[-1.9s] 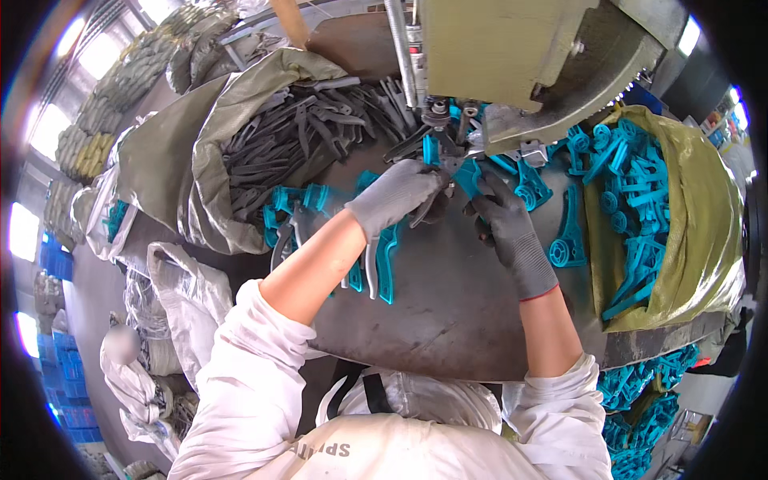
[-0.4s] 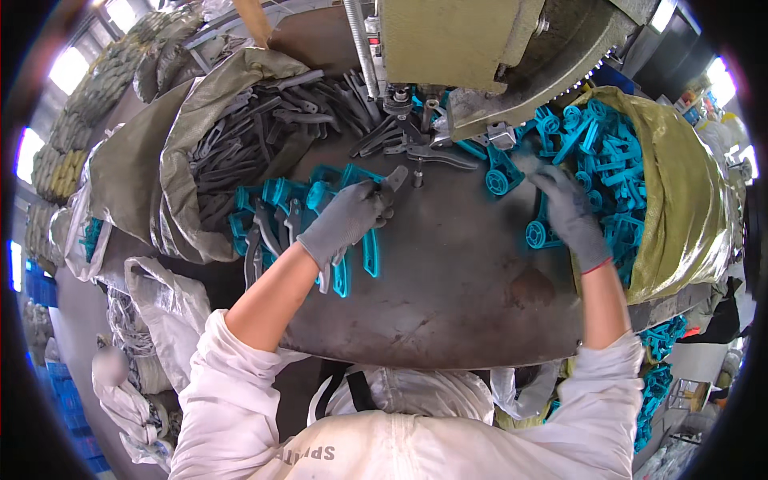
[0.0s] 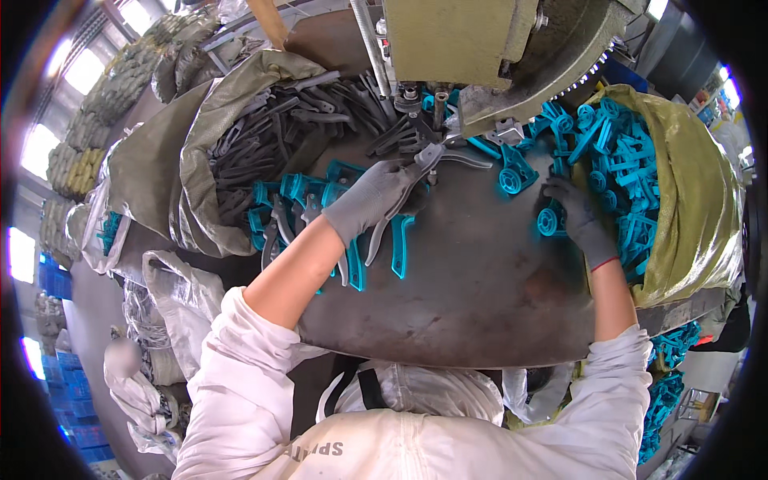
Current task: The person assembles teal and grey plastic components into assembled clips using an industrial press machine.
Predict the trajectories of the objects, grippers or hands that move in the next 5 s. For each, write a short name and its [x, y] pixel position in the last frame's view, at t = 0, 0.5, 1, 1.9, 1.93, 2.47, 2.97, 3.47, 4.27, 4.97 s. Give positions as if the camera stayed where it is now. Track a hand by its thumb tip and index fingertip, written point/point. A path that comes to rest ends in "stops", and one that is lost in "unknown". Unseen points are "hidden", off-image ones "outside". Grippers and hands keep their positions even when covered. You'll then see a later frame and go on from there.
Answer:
teal plastic clip body: [553, 216] [557, 218] [469, 160] [446, 162] [446, 159] [453, 173] [375, 289] stops
grey plastic lever: [413, 176] [412, 177] [414, 175] [415, 177] [413, 175] [424, 209] [386, 317] stops
grey plastic lever: hidden hidden hidden hidden hidden [415, 180] [407, 205] [408, 179] [424, 190] [424, 199]
teal plastic clip body: hidden hidden hidden hidden hidden hidden [640, 246] [591, 175] [441, 169] [438, 177]
left hand: [430, 165]/[426, 179] [426, 162]/[433, 178] [431, 166]/[430, 171] [321, 128]/[310, 114] [314, 130]/[304, 113] [417, 174]/[410, 188] [422, 194]/[419, 201] [418, 169]/[417, 183] [331, 145]/[331, 143] [297, 166]/[287, 143]
right hand: [565, 203]/[546, 192] [582, 197]/[562, 181] [473, 175]/[474, 152] [458, 187]/[458, 159] [457, 186]/[456, 159] [455, 196]/[450, 183] [618, 264]/[657, 272] [572, 209]/[599, 183] [456, 190]/[450, 172] [454, 199]/[453, 179]

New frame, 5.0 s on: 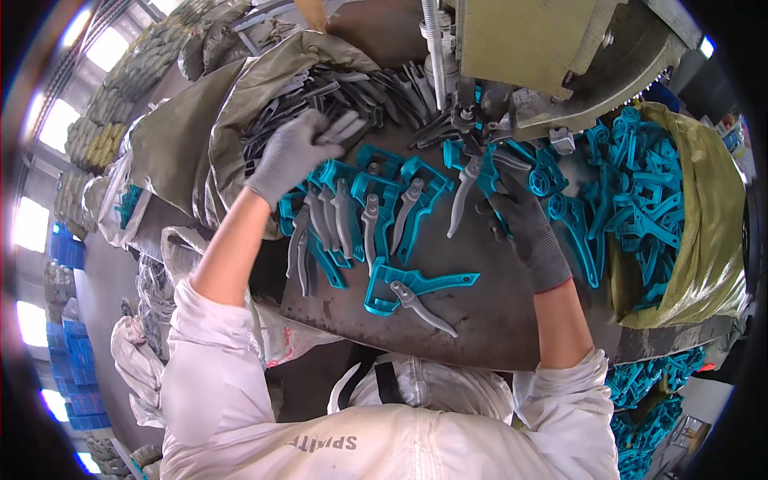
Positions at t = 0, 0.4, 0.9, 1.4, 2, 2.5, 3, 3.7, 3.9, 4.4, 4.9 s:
grey plastic lever: [462, 196] hidden hidden hidden [381, 216] stops
teal plastic clip body: [486, 175] [406, 234] stops
grey plastic lever: [334, 132] [497, 180] [460, 163] [458, 168] [455, 183] [467, 194] hidden hidden hidden [370, 179] [370, 179]
teal plastic clip body: hidden hidden [629, 186] [495, 163] [487, 165] [489, 169] [408, 162] stops
grey plastic lever: hidden hidden hidden hidden hidden [363, 118] [479, 180] [463, 167] [454, 172] [447, 182] [462, 195]
teal plastic clip body: [574, 222] [574, 222] [574, 222] [574, 222] [574, 222] [574, 222] [574, 222] [510, 162] [491, 162] [483, 165] [489, 172]
left hand: [335, 151]/[325, 126] [469, 202]/[470, 194] [458, 151]/[458, 174] [473, 159]/[471, 177] [329, 122]/[307, 101] [365, 131]/[361, 133] [479, 200]/[477, 180] [470, 178]/[470, 167] [461, 188]/[472, 170] [332, 106]/[330, 91] [328, 119]/[339, 113]
right hand: [492, 198]/[491, 178] [524, 198]/[523, 183] [614, 210]/[619, 194] [497, 184]/[497, 160] [489, 191]/[487, 173] [492, 198]/[491, 179] [493, 230]/[495, 199] [512, 181]/[513, 159] [494, 185]/[492, 156] [492, 190]/[489, 167] [492, 202]/[488, 182]

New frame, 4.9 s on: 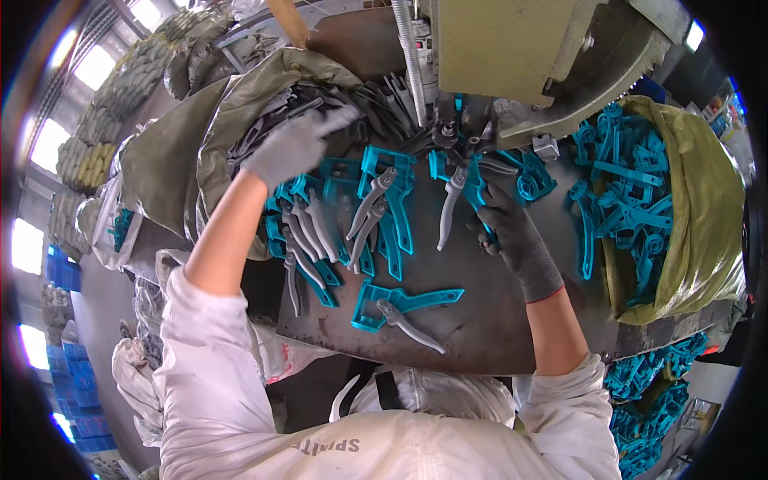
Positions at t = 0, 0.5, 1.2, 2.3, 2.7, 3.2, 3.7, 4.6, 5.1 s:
grey plastic lever: [449, 208] [412, 217] [360, 230] stops
teal plastic clip body: [474, 184] [373, 190] stops
grey plastic lever: [326, 124] [416, 179] [442, 186] [450, 201] [437, 206] hidden hidden [381, 247] [381, 247]
teal plastic clip body: [586, 214] [583, 210] [492, 173] [474, 180] [467, 185] [409, 247] stops
grey plastic lever: hidden hidden hidden hidden hidden [467, 216] [439, 177] [443, 198] [445, 204]
teal plastic clip body: hidden hidden hidden hidden hidden [613, 212] [524, 175] [453, 184] [457, 190]
left hand: [313, 136]/[324, 129] [414, 191]/[415, 189] [450, 180]/[460, 177] [331, 142]/[336, 135] [239, 152]/[236, 143] [477, 216]/[475, 225] [456, 181]/[459, 175] [258, 158]/[261, 152] [246, 174]/[255, 163]
right hand: [481, 210]/[476, 190] [570, 238]/[582, 208] [491, 193]/[495, 158] [488, 194]/[481, 178] [470, 202]/[469, 179] [625, 190]/[619, 169] [516, 184]/[517, 162] [489, 198]/[482, 173] [483, 206]/[483, 181]

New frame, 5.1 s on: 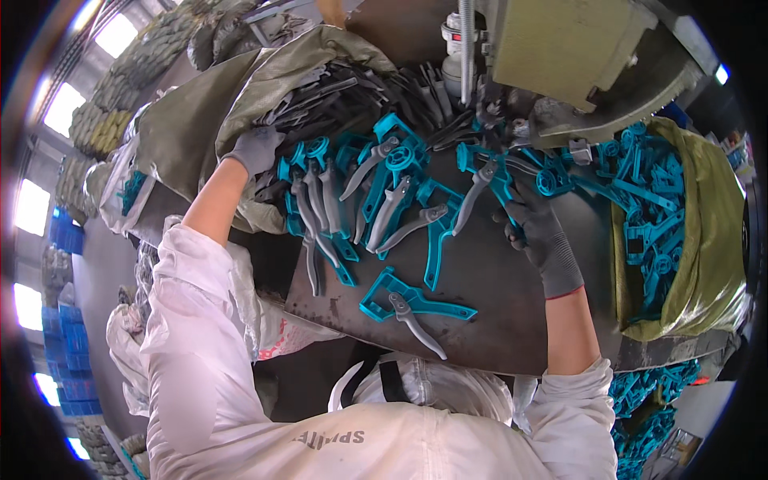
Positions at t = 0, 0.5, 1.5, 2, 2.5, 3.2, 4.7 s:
teal plastic clip body: [414, 301] [414, 301] [414, 301] [414, 301] [414, 301] [429, 320] [315, 278]
grey plastic lever: [418, 328] [418, 328] [418, 328] [418, 328] [418, 328] [417, 317] [306, 263]
grey plastic lever: [472, 198] [409, 210] hidden hidden hidden hidden hidden
teal plastic clip body: [500, 182] [477, 224] [477, 224] [477, 224] hidden hidden hidden
grey plastic lever: hidden [287, 100] [474, 172] [466, 184] [475, 188] [488, 194] [381, 184]
teal plastic clip body: hidden hidden [522, 167] [499, 167] [500, 171] [511, 174] [400, 156]
left hand: [269, 148]/[278, 139] [296, 110]/[301, 105] [494, 156]/[486, 184] [466, 184]/[462, 179] [450, 225]/[452, 160] [407, 323]/[423, 297] [300, 234]/[298, 229]
right hand: [509, 205]/[509, 181] [525, 194]/[527, 173] [525, 181]/[527, 162] [503, 189]/[500, 179] [507, 188]/[506, 166] [518, 194]/[514, 170] [408, 187]/[414, 153]

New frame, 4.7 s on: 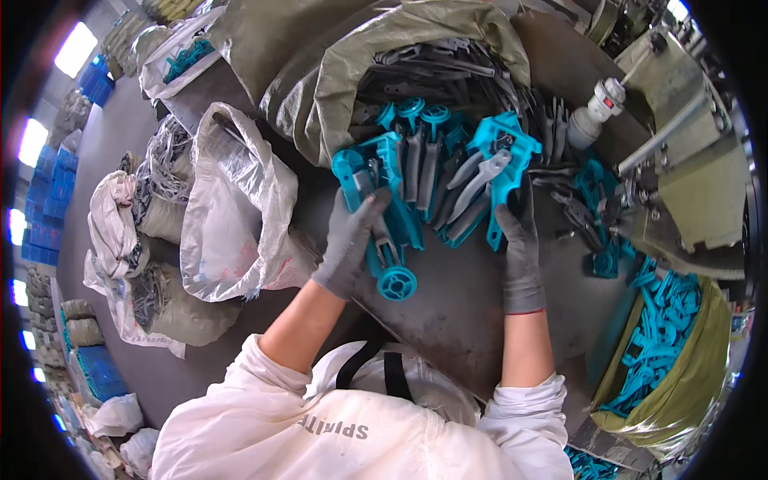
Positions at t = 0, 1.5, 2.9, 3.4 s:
bunch of teal and grey clips: [422, 172] [357, 168] hidden hidden
left hand: [380, 193]/[370, 184] [401, 285]/[350, 223] [370, 123]/[381, 100] [484, 158]/[490, 128]
right hand: [505, 205]/[519, 175] [464, 249]/[455, 239] [541, 344]/[557, 320] [622, 391]/[621, 386]

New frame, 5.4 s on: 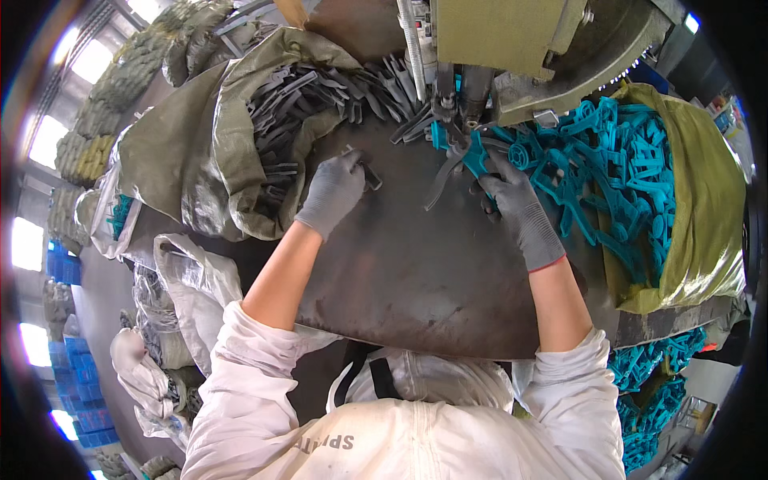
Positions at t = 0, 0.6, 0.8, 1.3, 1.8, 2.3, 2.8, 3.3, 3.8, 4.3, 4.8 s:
grey plastic lever: [442, 180] [470, 196] [442, 210] [374, 245] stops
teal plastic clip body: [476, 158] [481, 164] [472, 152] [405, 212] stops
grey plastic lever: [364, 169] [434, 174] [472, 176] [441, 161] [437, 176] [444, 166] [447, 189] hidden hidden hidden [364, 237]
teal plastic clip body: [564, 192] [564, 192] [564, 192] [527, 154] [475, 150] [482, 149] [477, 159] [405, 223] stops
grey plastic lever: hidden hidden hidden hidden hidden hidden [369, 130] [424, 176] [442, 163] [439, 178] [446, 176]
grey plastic lever: hidden hidden hidden hidden hidden hidden [360, 131] [413, 163] [428, 134] [431, 137] [382, 147]
teal plastic clip body: hidden hidden hidden hidden [575, 181] [575, 181] [575, 181] [580, 182] [501, 147] [478, 149] [475, 154]
left hand: [364, 171]/[362, 158] [445, 174]/[441, 189] [476, 164]/[480, 186] [454, 154]/[452, 162] [435, 169]/[435, 163] [407, 139]/[417, 120] [368, 160]/[368, 146] [429, 183]/[428, 182] [443, 153]/[443, 145] [443, 165]/[444, 151] [389, 138]/[399, 157]
right hand: [483, 179]/[477, 154] [487, 191]/[487, 162] [481, 197]/[487, 164] [536, 170]/[542, 149] [476, 172]/[472, 153] [480, 171]/[475, 158] [475, 182]/[472, 168] [567, 202]/[580, 177] [502, 161]/[501, 140] [481, 171]/[483, 137] [479, 176]/[479, 152]

